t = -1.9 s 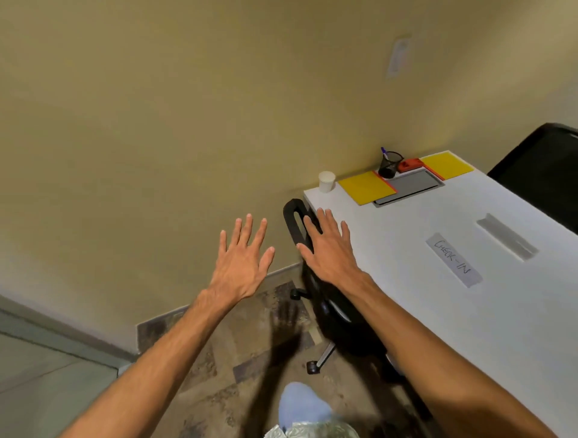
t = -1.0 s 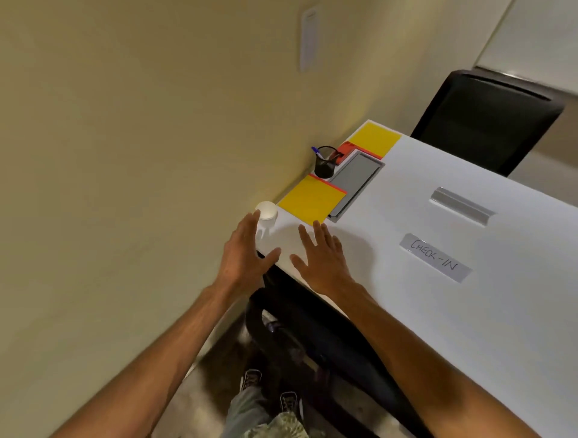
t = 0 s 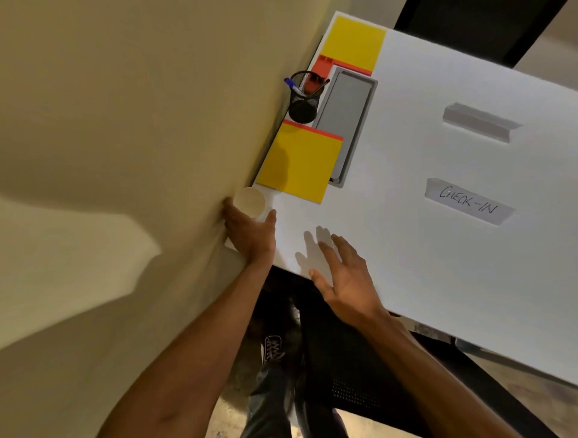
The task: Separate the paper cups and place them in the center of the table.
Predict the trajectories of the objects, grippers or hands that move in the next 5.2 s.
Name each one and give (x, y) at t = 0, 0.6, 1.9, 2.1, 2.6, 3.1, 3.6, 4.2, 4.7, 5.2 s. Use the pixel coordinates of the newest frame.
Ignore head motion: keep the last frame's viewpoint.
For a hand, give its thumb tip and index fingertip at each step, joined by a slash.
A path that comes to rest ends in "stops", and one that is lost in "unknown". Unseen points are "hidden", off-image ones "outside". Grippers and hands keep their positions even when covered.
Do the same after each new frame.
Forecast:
white paper cup: (249, 203) (286, 199) outside outside outside outside outside outside outside outside
white paper cup: (251, 209) (285, 206) outside outside outside outside outside (548, 220) (544, 219) (542, 221)
left hand: (276, 211)/(229, 202) (306, 207)/(273, 187) outside outside outside outside outside outside outside outside
right hand: (314, 267)/(321, 237) (329, 255)/(337, 228) outside outside outside outside outside (543, 236)/(560, 212) (541, 240)/(561, 207) outside

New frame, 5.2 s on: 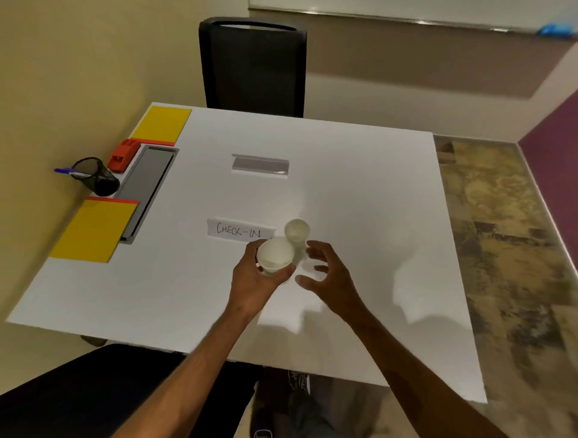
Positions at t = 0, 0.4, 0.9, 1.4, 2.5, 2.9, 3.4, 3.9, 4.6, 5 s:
white paper cup: (275, 255) (330, 328) outside outside outside outside (575, 28) outside (379, 11) (357, 31)
left hand: (295, 266)/(270, 240) (352, 356)/(332, 310) outside/(544, 367) outside outside outside (549, 56)/(528, 44) (464, 23)/(445, 15) (389, 26)/(376, 29) (375, 48)/(370, 54)
right hand: (294, 279)/(309, 244) (311, 356)/(344, 305) outside outside outside outside (573, 34)/(574, 15) (476, 4)/outside (388, 15)/(363, 1) (370, 33)/(343, 27)

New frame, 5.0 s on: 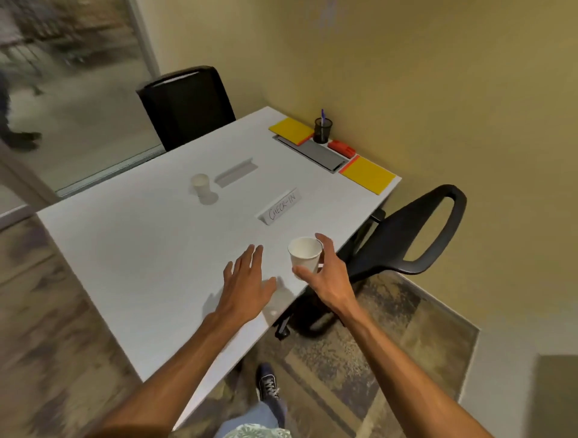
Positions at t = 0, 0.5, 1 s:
white paper cup: (305, 255) (258, 214) (246, 215)
left hand: (274, 273)/(258, 243) (239, 236)/(220, 217) (230, 233)/(209, 220)
right hand: (292, 268)/(314, 234) (250, 225)/(262, 201) (242, 223)/(250, 207)

